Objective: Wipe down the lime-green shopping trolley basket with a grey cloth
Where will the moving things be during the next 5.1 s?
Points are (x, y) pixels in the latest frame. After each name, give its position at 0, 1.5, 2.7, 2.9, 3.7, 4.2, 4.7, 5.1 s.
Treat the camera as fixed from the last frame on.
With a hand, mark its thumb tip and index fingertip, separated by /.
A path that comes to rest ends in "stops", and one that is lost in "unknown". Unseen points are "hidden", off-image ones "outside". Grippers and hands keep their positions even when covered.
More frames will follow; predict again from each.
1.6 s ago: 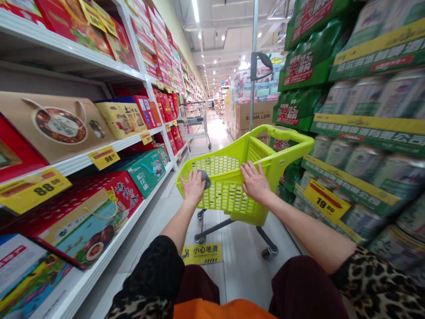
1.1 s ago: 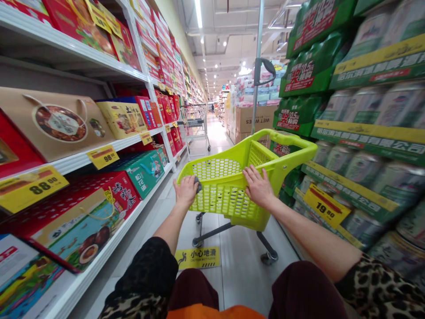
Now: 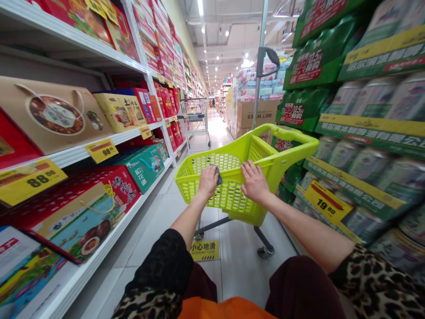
grey cloth: (218, 176) (222, 176) (247, 165) (268, 157) (280, 151) (244, 161) (260, 173) (261, 173)
left hand: (215, 174)/(216, 166) (222, 177)/(223, 167) (219, 188)/(220, 170) stops
right hand: (242, 183)/(241, 166) (247, 181)/(244, 164) (250, 169)/(244, 164) (270, 163)/(264, 156) (277, 157)/(275, 149) (249, 171)/(241, 165) (264, 187)/(253, 184) (269, 186)/(258, 183)

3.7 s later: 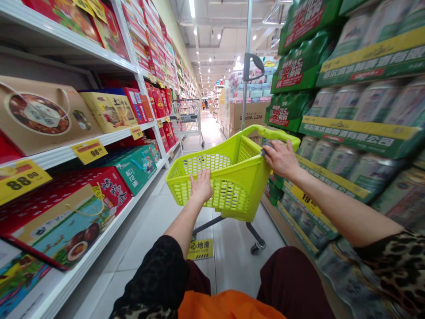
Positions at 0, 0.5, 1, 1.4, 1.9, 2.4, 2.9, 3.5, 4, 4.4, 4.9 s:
grey cloth: (266, 150) (235, 160) (249, 171) (250, 171) (250, 190) (241, 185) (241, 184) (251, 157) (243, 172) (243, 179) (237, 183)
left hand: (208, 186)/(211, 170) (210, 188)/(211, 170) (210, 189)/(211, 170) (209, 187)/(210, 168) (206, 187)/(208, 168) (240, 185)/(249, 181) (244, 191)/(246, 190) (235, 193)/(231, 179) (231, 201)/(226, 184) (230, 205)/(226, 187) (230, 211)/(226, 192)
right hand: (264, 156)/(262, 148) (239, 169)/(232, 164) (253, 184)/(244, 181) (257, 183)/(247, 180) (258, 196)/(250, 195) (244, 194)/(236, 184) (252, 197)/(239, 193) (257, 172)/(246, 167) (250, 184)/(239, 181) (248, 190)/(238, 186) (244, 192)/(234, 188)

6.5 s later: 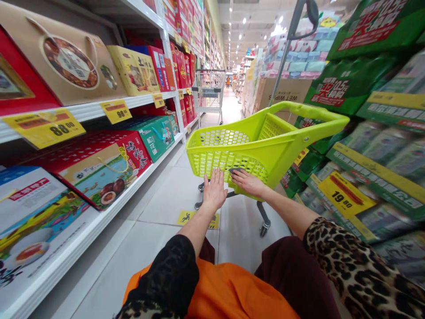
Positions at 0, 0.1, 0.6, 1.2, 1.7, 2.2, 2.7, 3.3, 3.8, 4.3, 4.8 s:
grey cloth: (236, 172) (228, 163) (227, 169) (212, 152) (202, 160) (199, 161) (211, 148) (228, 157) (238, 170) (253, 155) (266, 154)
right hand: (239, 182)/(230, 179) (235, 175)/(225, 172) (231, 181)/(225, 178) (217, 165)/(208, 160) (208, 173)/(199, 170) (202, 174)/(197, 171) (217, 163)/(208, 158) (234, 170)/(225, 165) (243, 182)/(235, 178) (260, 167)/(250, 162) (273, 169)/(262, 162)

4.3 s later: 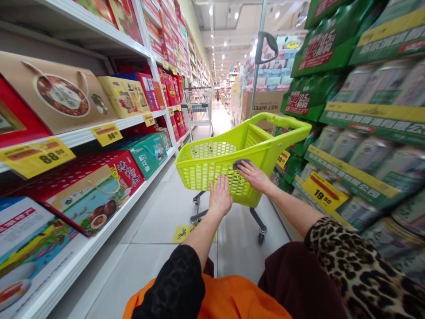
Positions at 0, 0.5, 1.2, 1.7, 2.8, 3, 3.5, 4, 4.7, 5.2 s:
grey cloth: (238, 165) (248, 162) (249, 165) (242, 172) (214, 159) (215, 161) (202, 168) (207, 179) (197, 178) (180, 163)
left hand: (231, 194)/(227, 177) (244, 193)/(242, 174) (238, 195)/(235, 178) (231, 194)/(226, 176) (215, 189)/(210, 173) (213, 188)/(208, 172) (203, 189)/(198, 175) unknown
right hand: (245, 175)/(236, 171) (256, 176)/(246, 170) (256, 176)/(246, 171) (246, 184)/(236, 178) (223, 171)/(214, 166) (220, 174)/(212, 169) (211, 178)/(202, 172) (210, 189)/(204, 186) (198, 189)/(194, 187) (186, 173)/(178, 169)

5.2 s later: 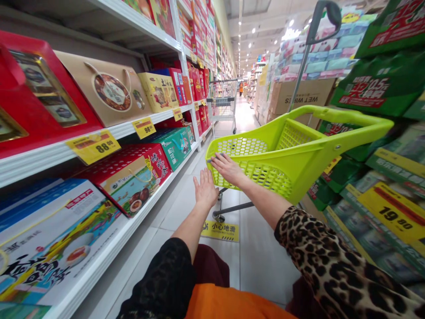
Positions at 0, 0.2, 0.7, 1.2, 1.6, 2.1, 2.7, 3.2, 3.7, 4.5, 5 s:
lime-green shopping trolley: (272, 163) (272, 163) (274, 163) (277, 161) (273, 160) (272, 156) (272, 153) (267, 151) (265, 149) stops
grey cloth: (212, 159) (218, 168) (249, 153) (286, 148) (284, 149) (283, 149) (275, 143) (276, 150) (275, 151) (261, 163) (265, 162)
left hand: (216, 187)/(210, 171) (214, 186)/(208, 169) (226, 171)/(225, 154) (231, 175)/(230, 158) (231, 179)/(230, 160) (241, 183)/(238, 163) (250, 188)/(247, 166) (253, 189)/(250, 168) (260, 192)/(256, 168) (257, 191)/(256, 167) (248, 186)/(247, 166)
right hand: (218, 170)/(210, 165) (219, 180)/(213, 177) (254, 159)/(246, 152) (290, 150)/(281, 143) (290, 151)/(281, 144) (272, 161)/(265, 152) (282, 141)/(278, 130) (285, 150)/(277, 140) (275, 160)/(276, 148) (260, 169)/(260, 159) (265, 167)/(265, 158)

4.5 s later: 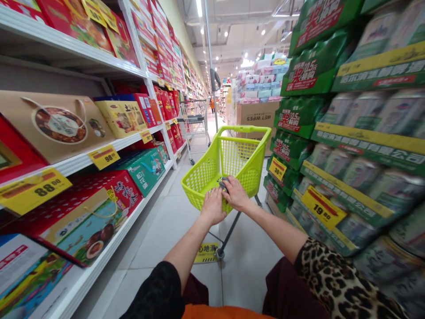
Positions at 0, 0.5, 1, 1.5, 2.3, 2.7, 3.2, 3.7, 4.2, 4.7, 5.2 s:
grey cloth: (224, 184) (228, 183) (233, 183) (234, 183) (239, 192) (227, 181) (230, 180) (231, 179) (227, 180) stops
left hand: (223, 212)/(221, 189) (215, 207)/(213, 188) (213, 203)/(214, 186) (216, 203)/(215, 185) (215, 207)/(217, 186) (217, 208)/(217, 186) (214, 205)/(215, 186) (215, 206)/(216, 186) (215, 206)/(215, 187) (212, 207)/(213, 187) (210, 207)/(211, 187)
right hand: (223, 190)/(223, 181) (228, 187)/(228, 179) (239, 190)/(240, 181) (231, 197)/(234, 184) (241, 182)/(237, 179) (233, 185)/(235, 177) (227, 192)/(221, 185) (227, 191)/(221, 184) (236, 189)/(230, 182) (243, 188)/(236, 181) (243, 189)/(235, 181)

